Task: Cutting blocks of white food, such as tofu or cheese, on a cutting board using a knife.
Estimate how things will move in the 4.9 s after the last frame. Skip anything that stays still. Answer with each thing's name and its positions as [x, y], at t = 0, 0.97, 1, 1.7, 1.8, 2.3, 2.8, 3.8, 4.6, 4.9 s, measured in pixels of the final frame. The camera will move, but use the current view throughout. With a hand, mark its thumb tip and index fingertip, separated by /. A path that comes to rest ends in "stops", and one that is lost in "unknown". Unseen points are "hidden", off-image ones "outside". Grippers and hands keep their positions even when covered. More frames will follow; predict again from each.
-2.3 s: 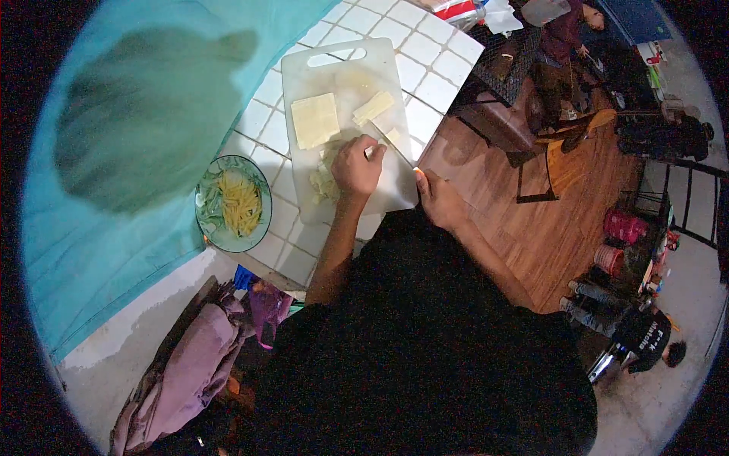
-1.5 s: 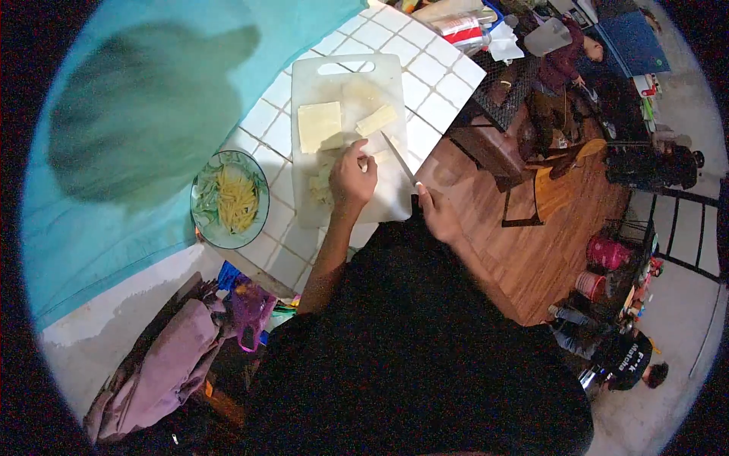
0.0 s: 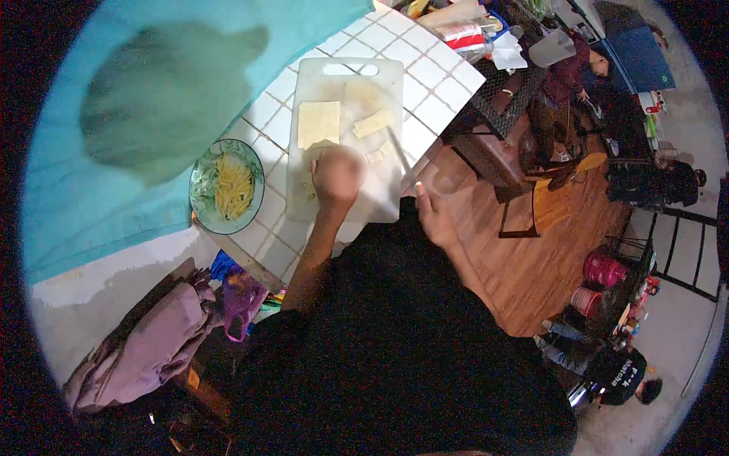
kitchen knife with orange handle: [408, 166] [415, 167] [416, 167] [423, 170] [424, 170] [427, 169] [427, 172] [399, 167] stops
white cheese strip: [374, 127] [374, 127] [374, 127] [375, 124] [376, 124] [381, 123] [379, 137] [375, 141] stops
left hand: [358, 163]/[354, 163] [366, 163]/[364, 145] [370, 161]/[367, 142] [361, 126]/[358, 124] [358, 123]/[356, 122] [384, 141]/[379, 142] [375, 150]/[370, 156] [369, 154]/[369, 152] [369, 157]/[365, 153] [364, 155]/[360, 146]
right hand: [420, 187]/[418, 199] [425, 189]/[420, 204] [426, 189]/[421, 206] [434, 191]/[424, 207] [433, 190]/[425, 206] [437, 189]/[425, 208] [436, 193]/[426, 209] [411, 190]/[411, 192] stops

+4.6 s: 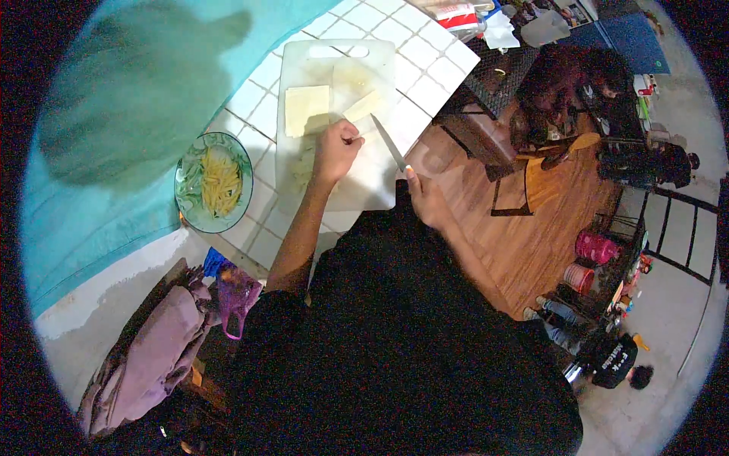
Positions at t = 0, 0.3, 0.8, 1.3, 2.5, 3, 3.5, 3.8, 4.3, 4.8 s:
kitchen knife with orange handle: [398, 155] [396, 152] [380, 162] [386, 162] [431, 156] [430, 154] [431, 156] [433, 159] [430, 156] [420, 154]
white cheese strip: [367, 129] [364, 129] [363, 130] [362, 130] [380, 131] [387, 129] [382, 131] hidden hidden hidden
left hand: [361, 142]/[356, 138] [356, 140]/[351, 131] [357, 143]/[351, 130] [356, 143]/[351, 129] [373, 139]/[368, 137] [337, 161]/[334, 156] [388, 130]/[383, 118] [383, 129]/[381, 124] [339, 162]/[336, 154] [364, 117]/[356, 106]
right hand: [410, 170]/[408, 187] [409, 170]/[408, 183] [394, 182]/[398, 193] [398, 177]/[398, 196] [437, 173]/[425, 189] [435, 173]/[424, 187] [436, 173]/[423, 192] [438, 176]/[427, 192] [436, 175]/[424, 191] [427, 175]/[418, 194]

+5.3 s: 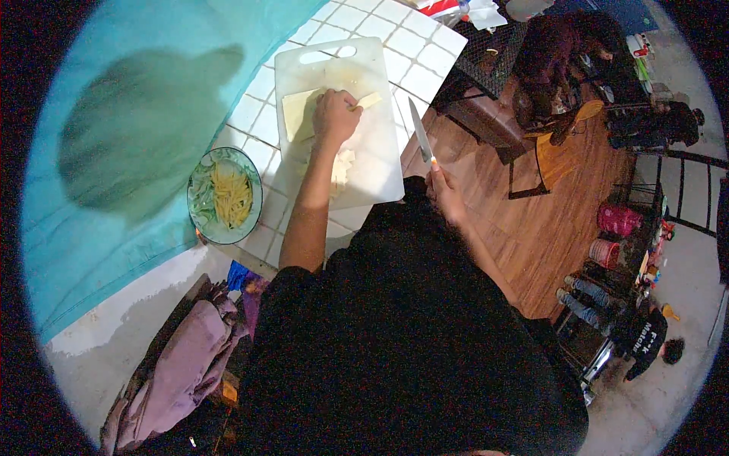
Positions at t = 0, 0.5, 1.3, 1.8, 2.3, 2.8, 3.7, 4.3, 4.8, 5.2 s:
kitchen knife with orange handle: [425, 145] [427, 144] [419, 146] [405, 153] [397, 154] [398, 153] [392, 157] [383, 154] [401, 147] [378, 167]
white cheese strip: [364, 101] [361, 94] [374, 134] [375, 132] [374, 131] [376, 128] [372, 135] [376, 128] [371, 128] [367, 128]
left hand: [356, 108]/[351, 103] [359, 91]/[351, 89] [369, 142]/[366, 136] [364, 137]/[362, 132] [367, 135]/[364, 131] [368, 137]/[365, 134] [364, 143]/[358, 129] [365, 143]/[357, 136] [334, 160]/[334, 150] [337, 152]/[334, 148]
right hand: [433, 164]/[426, 180] [436, 164]/[428, 182] [429, 166]/[424, 182] [418, 172]/[417, 172] [413, 172]/[412, 172] [411, 169]/[415, 178] [407, 173]/[409, 183] [403, 172]/[411, 182] [422, 166]/[422, 170] [399, 181]/[405, 189]

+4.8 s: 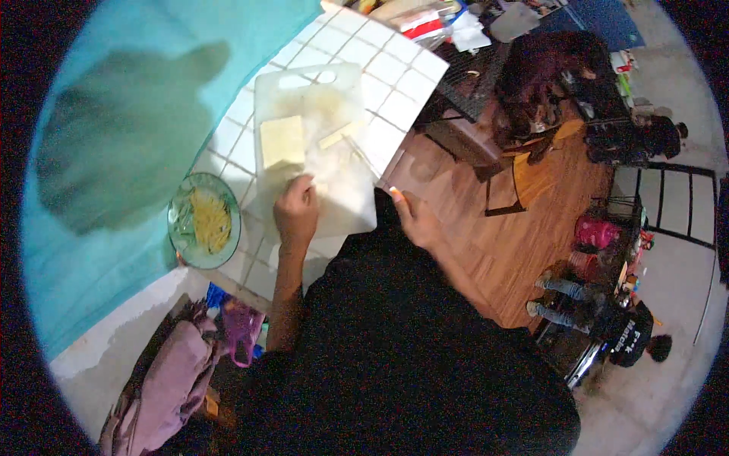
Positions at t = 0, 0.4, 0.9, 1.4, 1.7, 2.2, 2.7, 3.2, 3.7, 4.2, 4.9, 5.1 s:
kitchen knife with orange handle: [377, 176] [354, 195] [412, 163] [399, 151] [398, 139] [389, 150] [381, 144] [357, 141] [358, 144] [353, 135] [345, 147] [342, 142]
left hand: [311, 188]/[310, 179] [314, 182]/[310, 177] [335, 175]/[327, 162] [354, 176]/[351, 157] [343, 192]/[346, 176] [337, 195]/[331, 192] [339, 141]/[332, 129] [338, 139]/[334, 131] [339, 140]/[337, 133] [341, 139]/[338, 132] [330, 143]/[325, 137] [330, 143]/[327, 139]
right hand: [397, 195]/[397, 198] [374, 211]/[380, 217] [420, 182]/[414, 199] [409, 169]/[406, 185] [408, 158]/[405, 176] [402, 165]/[400, 181] [395, 163]/[387, 169] [374, 156]/[380, 166] [372, 159]/[381, 167] [371, 154]/[380, 167] [363, 159]/[367, 169] [360, 157]/[367, 167]

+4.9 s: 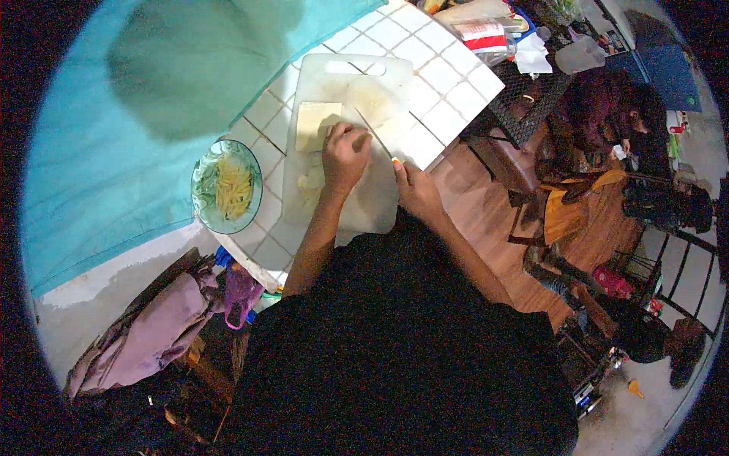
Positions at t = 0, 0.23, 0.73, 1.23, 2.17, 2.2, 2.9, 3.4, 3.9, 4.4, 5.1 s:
kitchen knife with orange handle: [382, 146] [379, 140] [390, 154] [416, 150] [431, 148] [432, 149] [424, 150] [384, 89] [408, 106] [431, 132] [420, 144]
white plastic cutting board: [347, 138] [347, 138] [347, 138] [347, 138] [347, 138] [347, 138] [347, 138] [345, 143] [370, 133] [390, 130] [383, 126]
square white cheese slice: [316, 125] [316, 125] [316, 125] [316, 125] [316, 125] [316, 125] [316, 125] [316, 125] [316, 125] [316, 125] [374, 94]
left hand: [367, 139]/[364, 132] [368, 138]/[365, 134] [370, 138]/[364, 135] [361, 144]/[356, 141] [388, 131]/[386, 120] [388, 133]/[385, 123] [347, 163]/[344, 159] [347, 219]/[304, 197] [342, 211]/[293, 175] [311, 169]/[289, 135] [359, 96]/[348, 88]
right hand: [396, 163]/[399, 172] [394, 160]/[400, 171] [402, 166]/[401, 178] [429, 165]/[423, 186] [441, 168]/[434, 185] [441, 169]/[435, 185] [435, 167]/[427, 185] [401, 106]/[404, 103] [421, 125]/[426, 109] [445, 157]/[445, 142] [432, 168]/[432, 153]

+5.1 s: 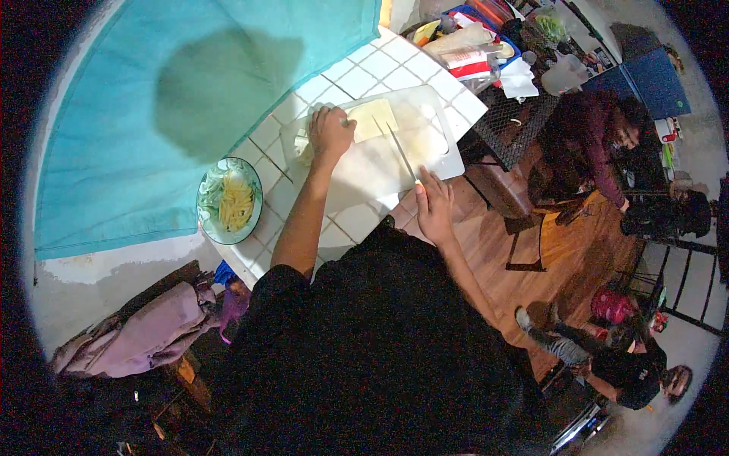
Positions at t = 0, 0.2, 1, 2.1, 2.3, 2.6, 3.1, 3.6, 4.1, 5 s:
kitchen knife with orange handle: [408, 165] [408, 164] [409, 164] [439, 155] [440, 155] [429, 168] [421, 174] [405, 181] [397, 182] [395, 184]
square white cheese slice: [367, 121] [366, 120] [366, 120] [370, 128] [388, 166] [389, 173] [389, 174] [384, 173] [381, 176] [377, 172]
left hand: [353, 123]/[343, 115] [354, 121]/[346, 115] [359, 125]/[349, 112] [371, 126]/[362, 107] [384, 158]/[382, 132] [386, 164]/[388, 140] [381, 159]/[378, 141] [387, 183]/[379, 157] stops
right hand: [418, 187]/[420, 174] [419, 187]/[417, 179] [420, 188]/[421, 174] [439, 179]/[431, 175] [442, 178]/[424, 181] [434, 188]/[420, 195] [425, 195]/[418, 205] [412, 200]/[409, 207] [405, 202]/[405, 209] [403, 202]/[402, 207]

